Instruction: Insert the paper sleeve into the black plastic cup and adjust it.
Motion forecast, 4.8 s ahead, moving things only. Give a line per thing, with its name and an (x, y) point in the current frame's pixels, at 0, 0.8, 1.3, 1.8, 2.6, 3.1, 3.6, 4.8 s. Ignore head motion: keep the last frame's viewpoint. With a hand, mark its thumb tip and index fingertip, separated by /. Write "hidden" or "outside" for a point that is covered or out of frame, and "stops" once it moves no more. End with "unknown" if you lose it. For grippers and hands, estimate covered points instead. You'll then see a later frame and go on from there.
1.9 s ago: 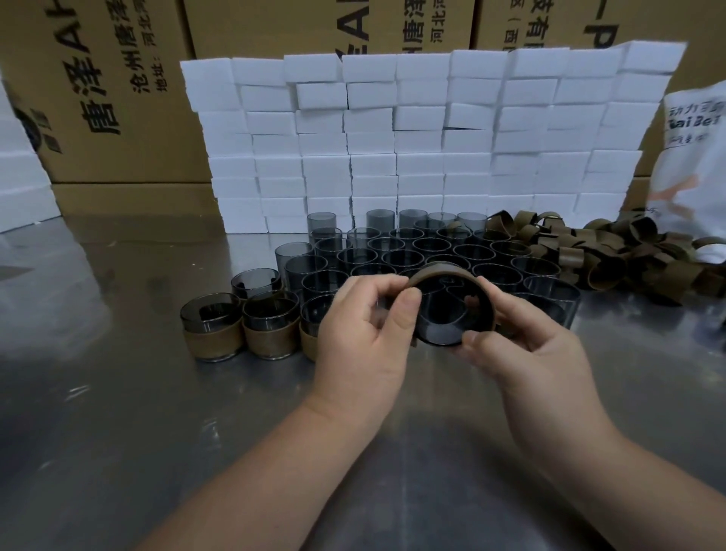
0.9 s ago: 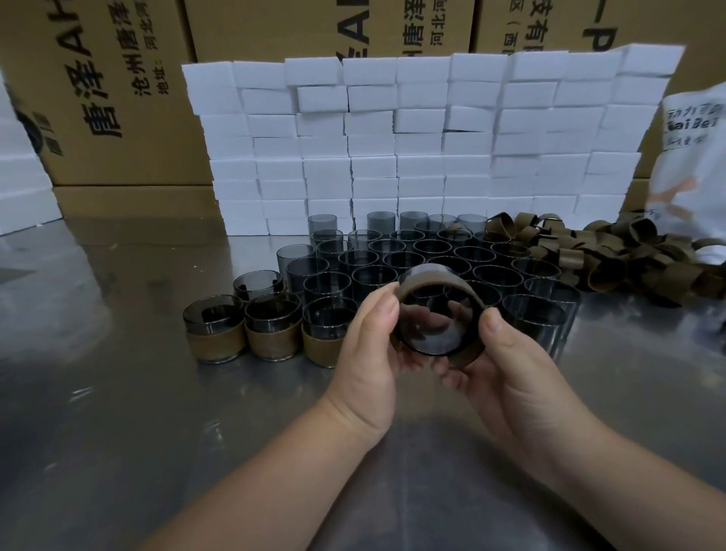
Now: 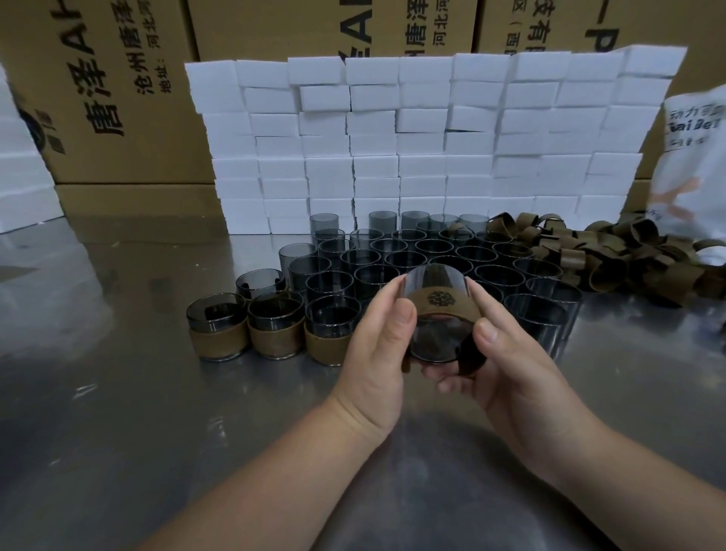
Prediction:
smoky black cup: (438, 314) (437, 315) (435, 317) (439, 321) (434, 327) (436, 330) (435, 333) (433, 337)
brown paper sleeve: (439, 301) (438, 300) (439, 297) (440, 295) (435, 319) (440, 320) stops
left hand: (436, 294)/(453, 269) (423, 290)/(438, 285) (420, 292)/(434, 286) (424, 288)/(435, 283) (410, 324)/(426, 298) (439, 315)/(432, 303) (441, 316)/(434, 304) (429, 310)/(408, 329)
right hand: (484, 342)/(441, 271) (490, 347)/(448, 281) (487, 341)/(440, 286) (465, 324)/(429, 289) (449, 333)/(451, 276) (465, 325)/(459, 279) (457, 328)/(430, 289) (456, 331)/(426, 295)

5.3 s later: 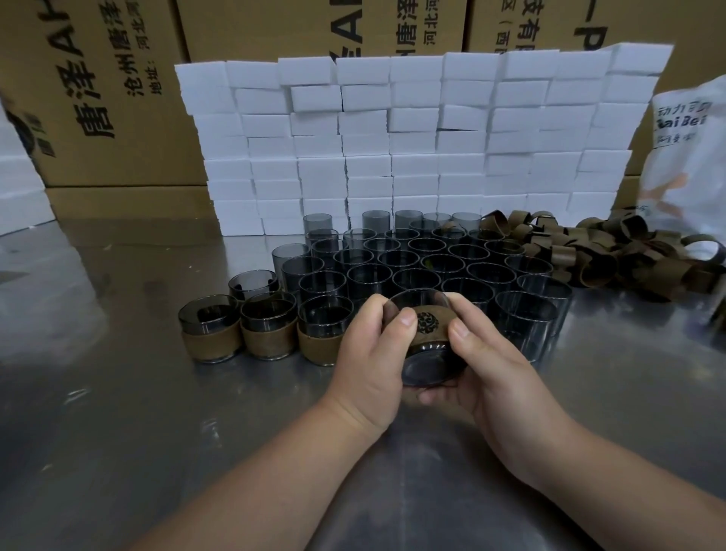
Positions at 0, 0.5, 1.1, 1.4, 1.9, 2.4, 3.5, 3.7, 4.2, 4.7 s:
smoky black cup: (424, 336) (425, 338) (431, 355) (436, 356) (429, 359) (429, 362) (420, 360) (422, 359) (418, 335) (412, 330)
brown paper sleeve: (427, 324) (427, 325) (432, 360) (435, 358) (429, 359) (428, 358) (419, 358) (421, 356) (420, 355) (417, 350)
left hand: (417, 310)/(401, 331) (419, 313)/(406, 331) (421, 306)/(423, 339) (437, 318)/(425, 343) (428, 317)/(406, 349) (425, 310)/(406, 351) (418, 313)/(396, 347) (417, 314)/(399, 348) (412, 313)/(406, 325) (404, 343)/(420, 309)
right hand: (444, 329)/(415, 297) (447, 327)/(423, 296) (455, 319)/(438, 334) (457, 328)/(439, 339) (452, 327)/(432, 344) (445, 327)/(430, 348) (442, 326)/(424, 346) (442, 319)/(425, 345) (426, 330)/(426, 280) (416, 347)/(416, 294)

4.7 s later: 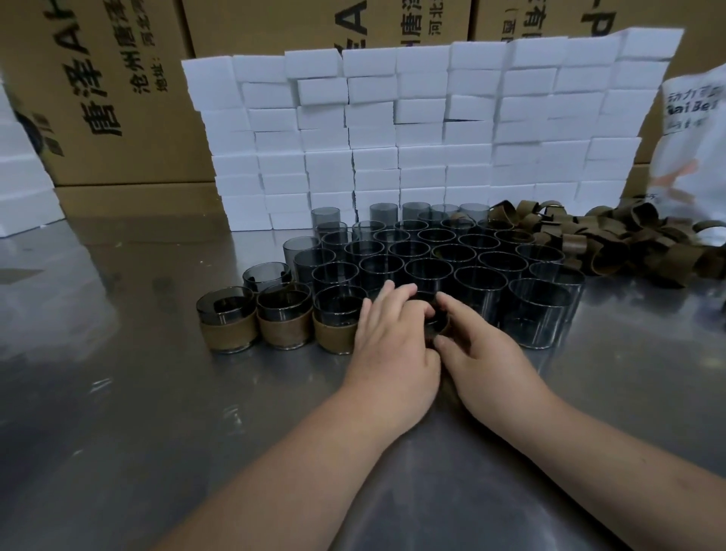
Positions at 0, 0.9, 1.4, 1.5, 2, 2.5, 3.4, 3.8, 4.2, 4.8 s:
smoky black cup: (427, 318) (400, 307) hidden hidden hidden hidden hidden hidden hidden hidden
brown paper sleeve: (432, 337) (410, 323) hidden hidden hidden hidden hidden hidden hidden hidden
smoky black cup: (535, 312) (531, 312) (543, 293) (505, 315) (464, 314) (461, 314) (463, 312) (460, 309) (452, 305) (450, 304)
brown paper sleeve: hidden hidden hidden hidden hidden hidden (595, 233) (603, 166) (487, 288) (476, 294)
left hand: (419, 331)/(434, 297) (393, 314)/(386, 282) (505, 363)/(464, 242) (517, 377)/(459, 240) (497, 350)/(447, 292) (490, 349)/(445, 291) (492, 348)/(445, 291) (487, 345)/(439, 284) (484, 336)/(438, 279) (463, 340)/(421, 272)
right hand: (431, 334)/(430, 282) (516, 282)/(527, 268) (556, 251)/(544, 278) (513, 276)/(495, 296) (585, 231)/(567, 224) (565, 262)/(550, 223) (612, 229)/(604, 222) (630, 158)/(607, 137) (490, 273)/(481, 237) (480, 280)/(473, 243)

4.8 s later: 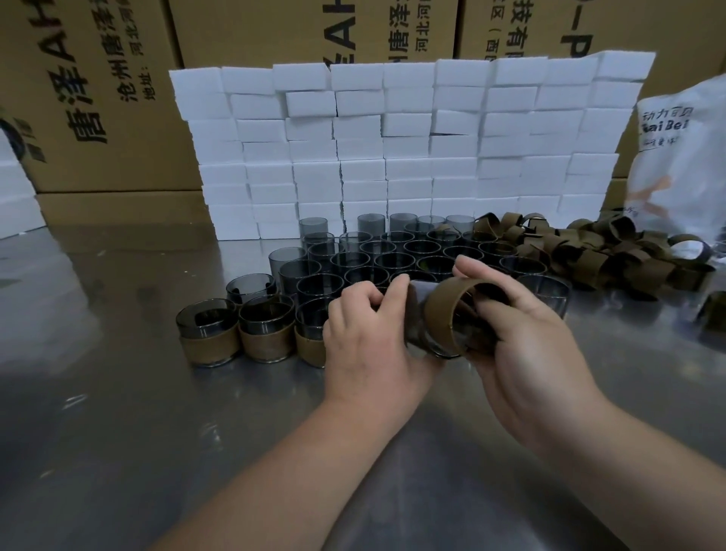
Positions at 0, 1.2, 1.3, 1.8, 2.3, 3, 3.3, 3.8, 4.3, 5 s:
smoky black cup: (432, 318) (428, 300) (423, 299) (422, 302) (418, 308) (415, 307) (418, 307) (424, 302) (424, 304) (415, 324)
brown paper sleeve: (456, 309) (427, 288) (422, 286) (421, 281) (420, 277) (416, 274) (419, 272) (425, 267) (425, 268) (416, 300)
left hand: (445, 354)/(404, 285) (396, 315)/(389, 262) (392, 314)/(387, 262) (396, 293)/(387, 267) (397, 286)/(408, 288) (391, 281)/(398, 283) (395, 278)/(402, 296) (395, 288)/(409, 291) (396, 289)/(431, 297) (388, 310)/(439, 309)
right hand: (461, 294)/(451, 259) (411, 331)/(423, 272) (410, 341)/(416, 277) (425, 346)/(427, 276) (426, 335)/(431, 278) (421, 331)/(426, 285) (434, 332)/(424, 284) (445, 322)/(427, 277) (453, 298)/(426, 288) (438, 332)/(421, 295)

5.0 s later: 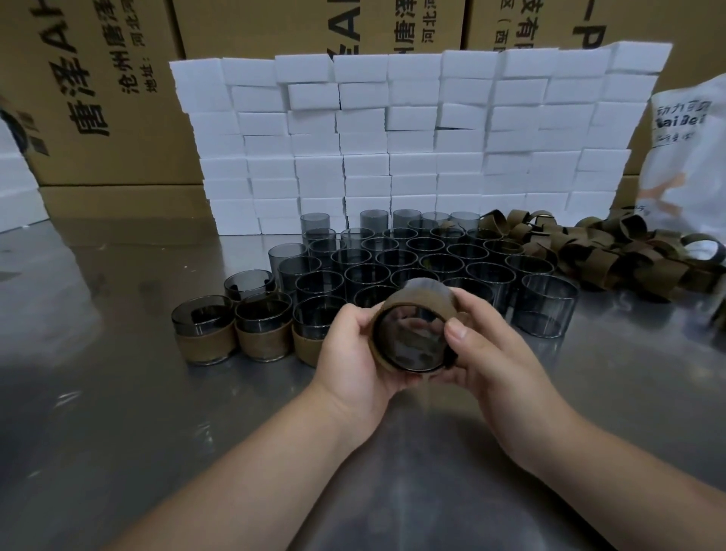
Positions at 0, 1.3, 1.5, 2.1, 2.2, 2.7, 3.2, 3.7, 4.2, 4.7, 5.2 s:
smoky black cup: (415, 325) (428, 326) (428, 330) (431, 342) (432, 342) (429, 345) (427, 350) (426, 352) (434, 357) stops
brown paper sleeve: (416, 300) (431, 325) (433, 334) (438, 342) (438, 341) (435, 344) (432, 347) (428, 346) (437, 350) stops
left hand: (387, 311)/(441, 310) (425, 325)/(423, 285) (433, 335)/(421, 275) (431, 323)/(431, 307) (423, 322)/(431, 309) (414, 316)/(417, 325) (411, 314)/(407, 335) (410, 315)/(401, 340) (419, 316)/(406, 347) stops
right hand: (439, 334)/(422, 295) (454, 322)/(457, 269) (458, 335)/(445, 277) (465, 316)/(432, 300) (465, 301)/(432, 300) (469, 316)/(433, 299) (467, 319)/(425, 318) (447, 306)/(426, 331) (465, 319)/(434, 331) (460, 309)/(435, 332) (455, 311)/(433, 336)

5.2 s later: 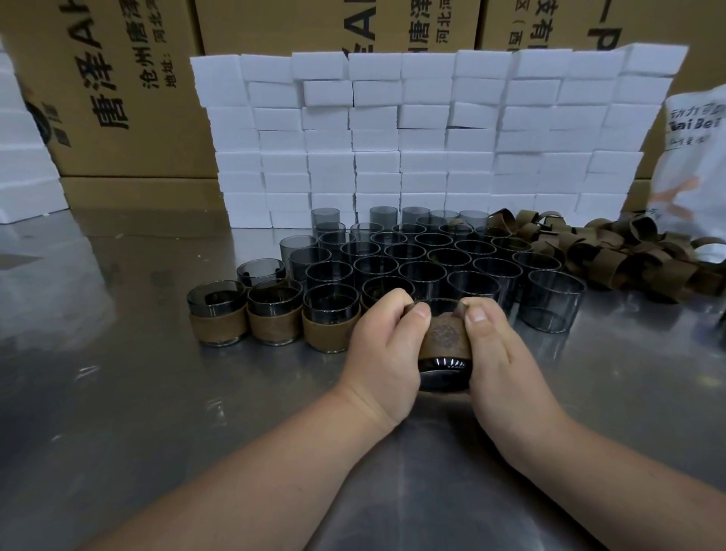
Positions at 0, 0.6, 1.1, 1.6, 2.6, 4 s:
smoky black cup: (442, 344) (444, 347) (444, 348) (440, 336) (444, 318) (442, 311)
smoky black cup: (473, 289) (473, 289) (473, 289) (473, 289) (473, 289) (513, 276)
left hand: (426, 301)/(411, 333) (424, 304)/(410, 335) (424, 303)/(410, 336) (431, 303)/(421, 325) (426, 314)/(433, 328) (464, 345)/(448, 294)
right hand: (461, 298)/(439, 321) (473, 307)/(439, 320) (461, 302)/(438, 326) (457, 305)/(438, 317) (446, 335)/(446, 295) (538, 258)/(530, 257)

